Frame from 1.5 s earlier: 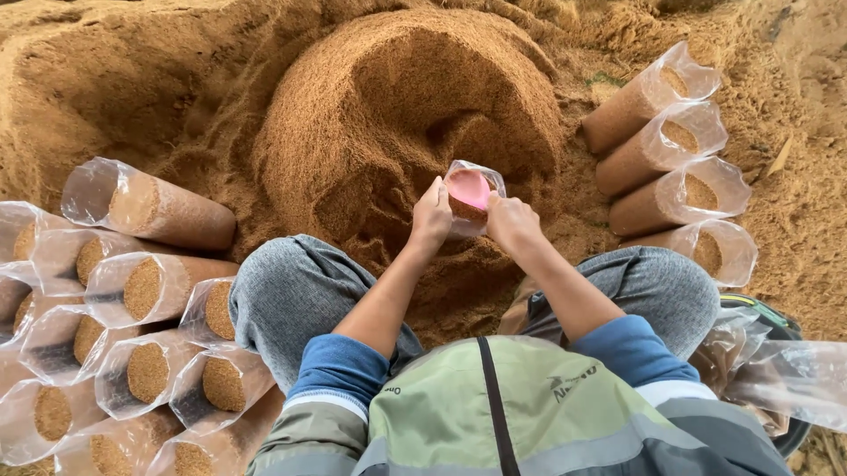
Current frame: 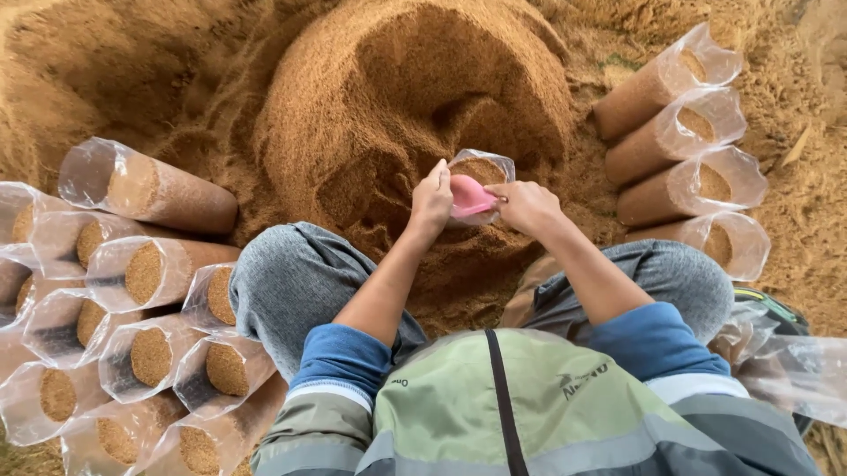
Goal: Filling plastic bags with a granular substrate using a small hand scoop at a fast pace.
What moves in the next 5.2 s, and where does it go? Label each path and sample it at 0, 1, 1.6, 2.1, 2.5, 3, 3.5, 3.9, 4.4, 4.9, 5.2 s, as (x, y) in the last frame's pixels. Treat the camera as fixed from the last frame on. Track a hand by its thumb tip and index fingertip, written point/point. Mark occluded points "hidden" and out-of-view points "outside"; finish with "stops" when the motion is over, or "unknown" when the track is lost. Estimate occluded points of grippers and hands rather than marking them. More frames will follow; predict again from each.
pink plastic scoop: (474, 197) (497, 198) (497, 186) (483, 149) (484, 156) (487, 193) (482, 189) (482, 189) (468, 187) (468, 195) (472, 200)
left hand: (448, 172)/(448, 162) (484, 221)/(478, 222) (474, 217)/(474, 223) (513, 201)/(473, 164) (462, 206)/(461, 170) (465, 224)/(471, 212) (467, 219)/(468, 209) (468, 218)/(469, 208) (453, 219)/(458, 209) (452, 232)/(458, 223) (450, 243)/(460, 226)
right hand: (495, 204)/(482, 192) (521, 184)/(502, 186) (525, 163)/(505, 170) (490, 181)/(493, 169) (517, 174)/(521, 161) (518, 180)/(510, 166) (513, 180)/(506, 167) stops

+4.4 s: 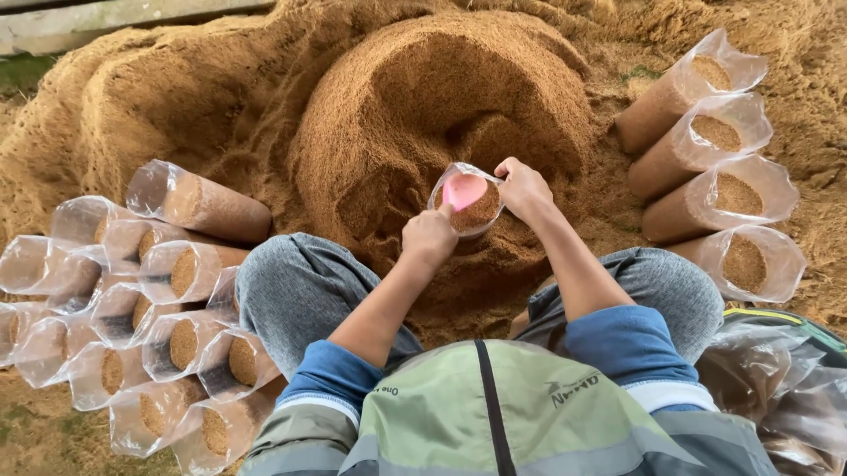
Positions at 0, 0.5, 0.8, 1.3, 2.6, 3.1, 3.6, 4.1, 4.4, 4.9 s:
pink plastic scoop: (461, 194) (457, 201) (463, 207) (472, 209) (462, 196) (455, 195) (449, 199) (448, 171) (476, 151) (472, 196)
left hand: (445, 225)/(453, 215) (440, 237)/(450, 229) (440, 248)/(453, 232) (445, 247)/(461, 231) (448, 224)/(455, 216) (444, 223)/(449, 215) (438, 228)/(444, 224) (433, 211)/(431, 180) (482, 200)/(468, 158) (432, 196)/(431, 166)
right hand: (503, 187)/(494, 179) (502, 188)/(494, 178) (502, 187)/(493, 179) (497, 188)/(495, 180) (495, 187)/(487, 187) (499, 188)/(487, 186) (495, 189)/(489, 186) (475, 200)/(473, 195) (486, 184)/(483, 187) (489, 207)/(485, 196)

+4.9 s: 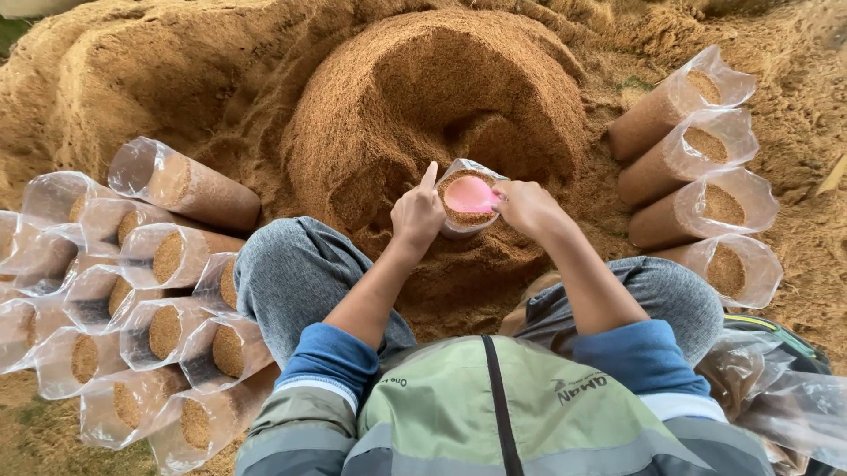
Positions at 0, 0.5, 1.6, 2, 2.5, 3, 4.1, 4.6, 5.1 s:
pink plastic scoop: (475, 196) (465, 192) (483, 209) (489, 205) (493, 199) (491, 173) (489, 206) (483, 201) (478, 198)
left hand: (435, 194)/(435, 163) (433, 196)/(442, 163) (474, 225)/(471, 226) (478, 229)/(477, 229) (482, 233)/(477, 238) (451, 191)/(455, 176) (449, 190)/(444, 178) stops
right hand: (491, 208)/(487, 197) (484, 196)/(480, 187) (501, 203)/(501, 199) (508, 195)/(503, 193) (505, 173)/(501, 180) (520, 171)/(518, 174) (506, 242)/(506, 228) (495, 224)/(497, 205) (493, 209)/(493, 204)

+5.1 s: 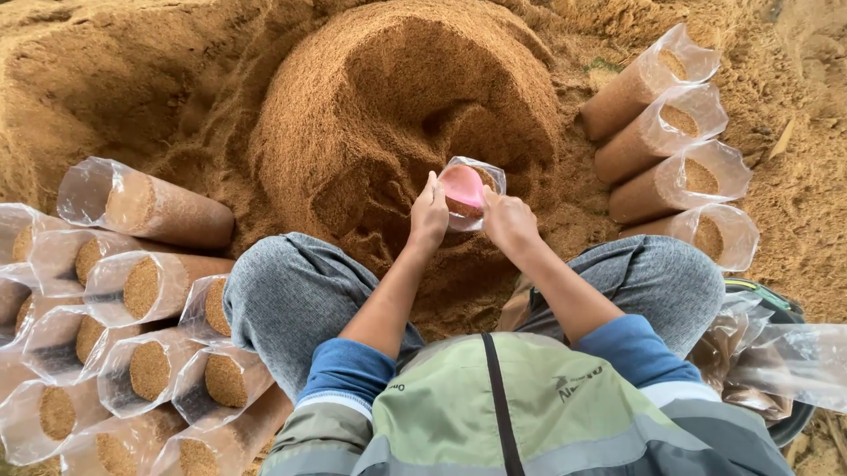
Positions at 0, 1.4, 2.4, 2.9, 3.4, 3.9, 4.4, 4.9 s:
pink plastic scoop: (467, 189) (481, 200) (487, 184) (464, 145) (480, 178) (476, 203) (472, 194) (457, 193)
left hand: (440, 185)/(433, 173) (493, 228)/(482, 212) (473, 225)/(469, 226) (488, 199)/(454, 168) (447, 223)/(463, 198) (451, 234)/(461, 221) (455, 233)/(460, 220) (438, 232)/(448, 219)
right hand: (484, 199)/(482, 194) (500, 200)/(493, 195) (512, 167)/(501, 170) (468, 180)/(471, 180) (503, 174)/(514, 167) (510, 186)/(504, 176) stops

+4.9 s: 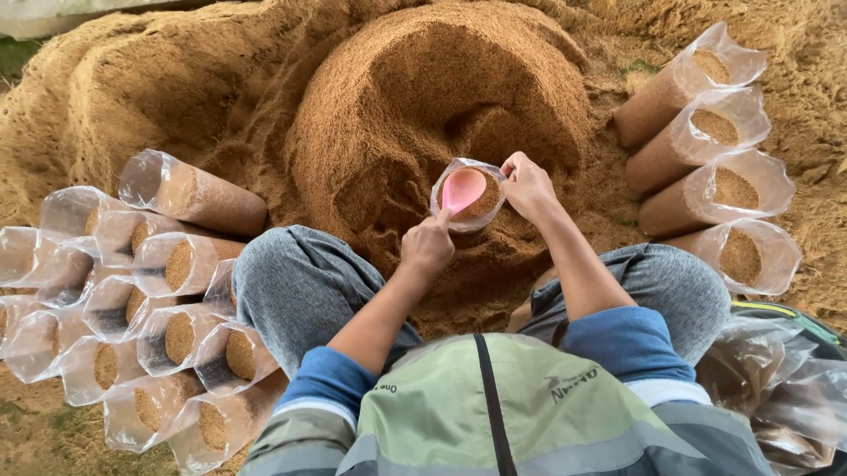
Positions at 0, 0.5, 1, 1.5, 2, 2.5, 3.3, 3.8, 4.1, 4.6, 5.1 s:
pink plastic scoop: (459, 193) (465, 208) (470, 207) (453, 183) (463, 210) (470, 202) (460, 191) (449, 194) (449, 204) (461, 173) (481, 174)
left hand: (438, 231)/(450, 218) (436, 254)/(451, 225) (441, 248)/(457, 222) (424, 226)/(439, 205) (424, 241)/(449, 224) (438, 237)/(452, 225) (435, 221)/(446, 214) (427, 229)/(439, 215) (429, 244)/(441, 226) (445, 218)/(448, 200) (446, 231)/(456, 220)
right hand: (507, 189)/(503, 178) (504, 188)/(501, 180) (501, 185)/(498, 180) (499, 187)/(501, 179) (503, 190)/(500, 177) (500, 191)/(499, 182) (498, 192)/(498, 183) (497, 193)/(498, 183) (497, 191)/(499, 183) (473, 202)/(472, 196) (500, 192)/(496, 187)

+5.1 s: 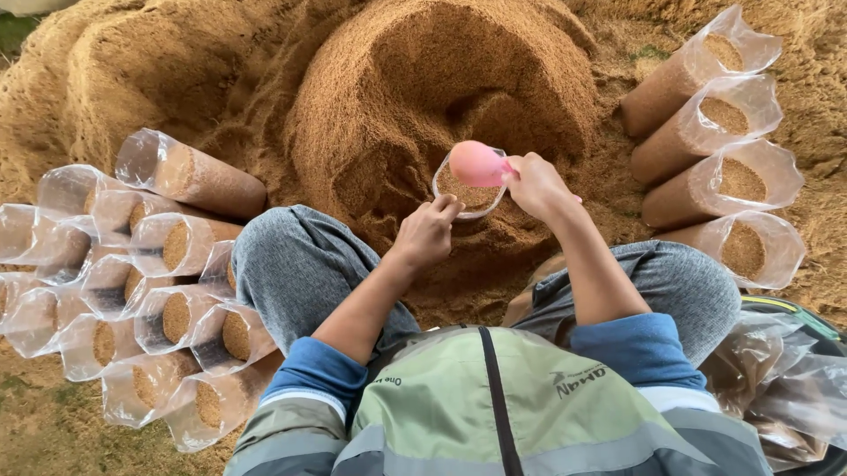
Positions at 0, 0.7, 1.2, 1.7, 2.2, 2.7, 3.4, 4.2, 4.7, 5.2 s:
pink plastic scoop: (486, 165) (473, 190) (484, 189) (484, 193) (474, 196) (468, 194) (464, 186) (470, 178) (472, 178) (483, 175)
left hand: (448, 223)/(458, 211) (457, 211)/(451, 216) (458, 214)/(452, 221) (458, 213)/(454, 218) (451, 196)/(441, 189) (431, 191)/(431, 180) (435, 192)/(437, 189) (435, 196)/(450, 192) stops
right hand: (505, 184)/(500, 179) (496, 185)/(491, 182) (509, 181)/(503, 176) (509, 192)/(501, 184) (493, 195)/(491, 188) (485, 195)/(484, 189) (479, 190)/(476, 185) (487, 184)/(487, 186) (487, 188)/(488, 189) (499, 188)/(499, 194)

